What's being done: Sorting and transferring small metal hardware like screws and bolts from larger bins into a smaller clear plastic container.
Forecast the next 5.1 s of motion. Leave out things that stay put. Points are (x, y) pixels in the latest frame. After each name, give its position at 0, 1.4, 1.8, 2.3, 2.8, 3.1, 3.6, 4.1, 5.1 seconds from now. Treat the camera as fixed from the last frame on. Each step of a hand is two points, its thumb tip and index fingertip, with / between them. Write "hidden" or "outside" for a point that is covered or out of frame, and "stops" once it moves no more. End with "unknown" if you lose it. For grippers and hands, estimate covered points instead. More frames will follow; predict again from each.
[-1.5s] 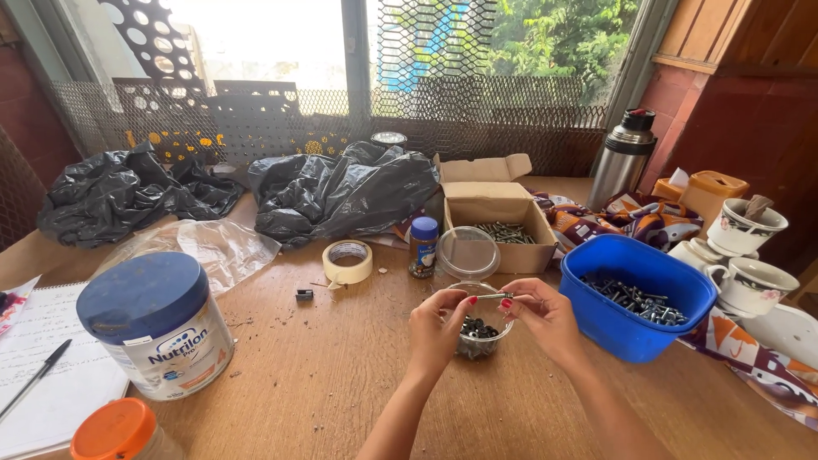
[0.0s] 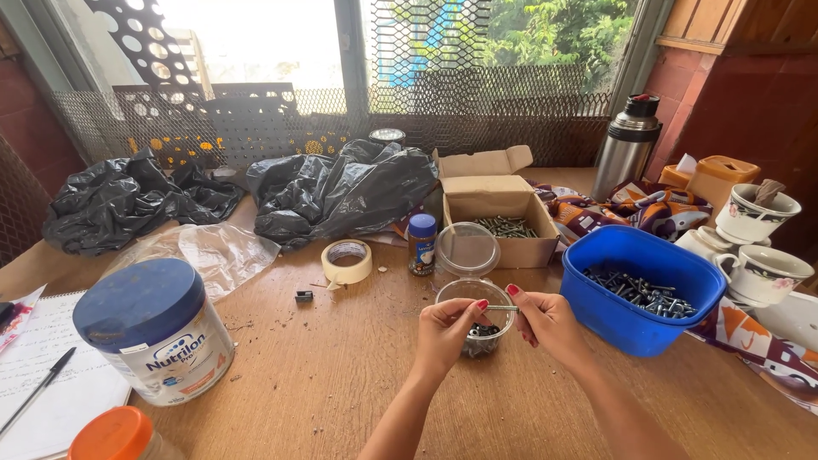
right hand: (509, 287)/(518, 332) (508, 288)/(516, 331) (500, 306)/(499, 293) (509, 288)/(504, 320) (505, 293)/(503, 314) (501, 302)/(501, 295) (505, 299)/(503, 299) (500, 314)/(503, 290) (505, 303)/(501, 297)

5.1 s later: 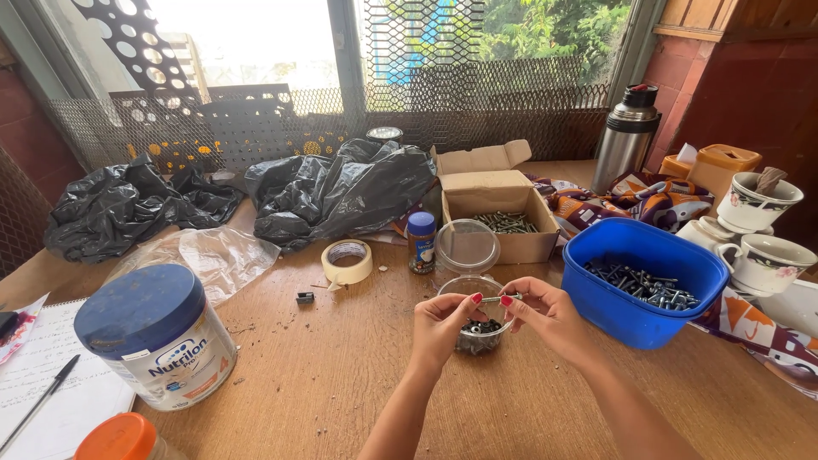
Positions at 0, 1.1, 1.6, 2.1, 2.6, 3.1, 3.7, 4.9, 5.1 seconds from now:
left hand: (485, 296)/(485, 302) (491, 300)/(492, 304) (493, 301)/(493, 305) (485, 297)/(486, 304) (493, 303)/(494, 307) (484, 297)/(485, 303) (484, 299)/(486, 295) (494, 320)/(496, 302) (497, 320)/(497, 303)
right hand: (506, 300)/(502, 294) (508, 288)/(509, 325) (506, 294)/(502, 313) (496, 309)/(496, 292) (505, 287)/(515, 329) (503, 302)/(498, 299) (511, 286)/(512, 323) stops

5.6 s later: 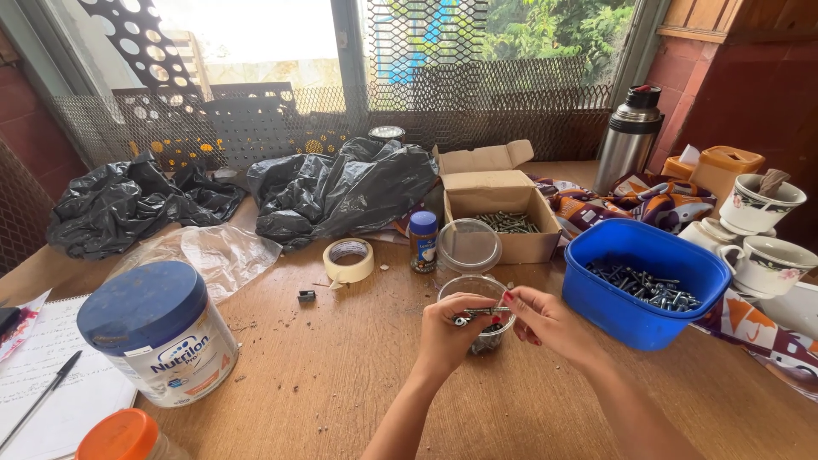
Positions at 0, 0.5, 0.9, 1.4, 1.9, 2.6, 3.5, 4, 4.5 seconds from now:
right hand: (508, 296)/(501, 312) (507, 306)/(501, 309) (505, 295)/(508, 339) (506, 309)/(499, 315) (504, 290)/(517, 329) (504, 291)/(499, 334) (504, 291)/(508, 336) (501, 312)/(500, 306) (505, 293)/(510, 324)

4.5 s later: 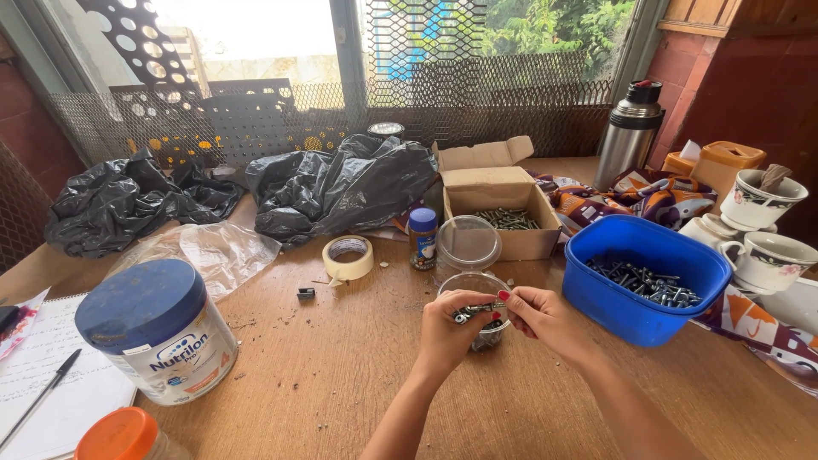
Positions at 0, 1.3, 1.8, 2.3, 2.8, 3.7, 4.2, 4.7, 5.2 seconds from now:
right hand: (504, 290)/(509, 320) (503, 309)/(501, 303) (506, 291)/(509, 318) (505, 298)/(496, 297) (505, 292)/(508, 320) (506, 288)/(510, 317) (509, 291)/(499, 301) (505, 290)/(510, 313) (511, 280)/(500, 322)

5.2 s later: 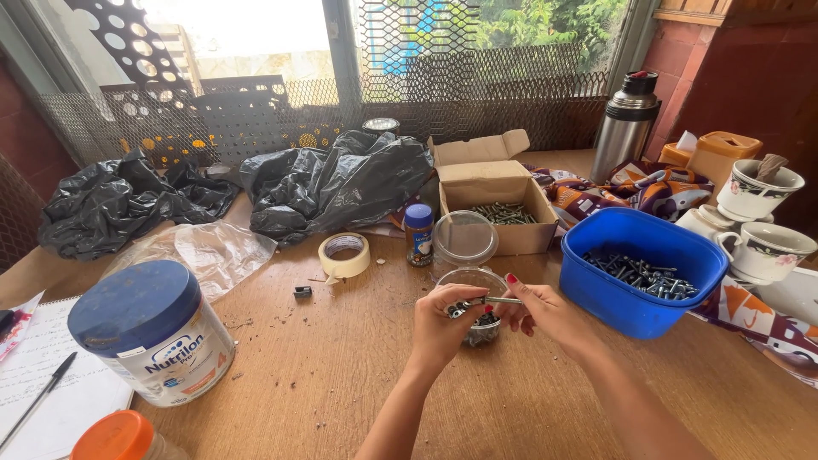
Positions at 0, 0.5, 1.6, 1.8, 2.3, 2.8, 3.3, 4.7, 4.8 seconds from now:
long silver bolt: (502, 300) (503, 297) (508, 272) (511, 266) (516, 195) hidden hidden hidden hidden
right hand: (507, 275)/(496, 318) (501, 296)/(503, 299) (523, 271)/(519, 288) (527, 267)/(519, 292) (507, 201)/(512, 203) (601, 232)/(608, 234) (601, 279)/(622, 270) (495, 283)/(490, 251) (493, 288)/(490, 255)

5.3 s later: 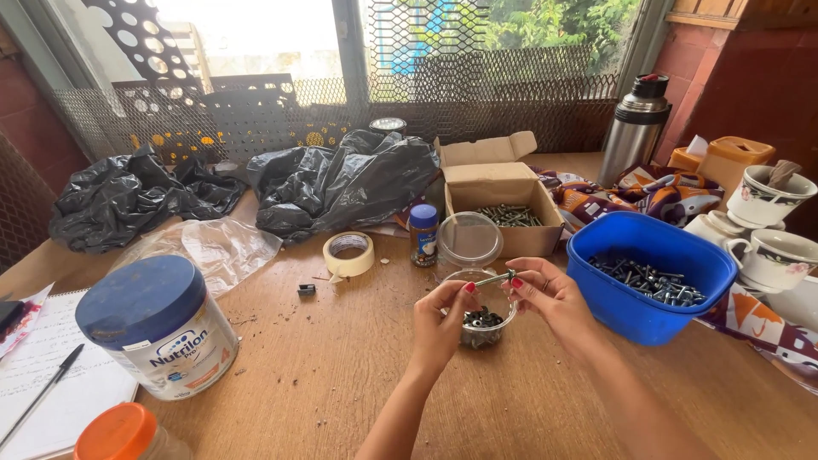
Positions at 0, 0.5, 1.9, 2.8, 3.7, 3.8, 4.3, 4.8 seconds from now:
long silver bolt: (495, 280) (496, 290) (498, 294) (499, 296) (498, 294) (499, 289) (500, 296) (499, 288)
left hand: (470, 287)/(480, 293) (479, 290)/(486, 295) (483, 294)/(490, 299) (485, 296)/(490, 302) (484, 296)/(491, 302) (479, 291)/(487, 296) (486, 296)/(491, 302) (478, 291)/(486, 296)
right hand: (514, 281)/(510, 261) (515, 277)/(513, 301) (512, 282)/(513, 304) (510, 276)/(521, 319) (511, 275)/(508, 311) (504, 292)/(504, 273) (512, 278)/(512, 302) (505, 298)/(506, 278)

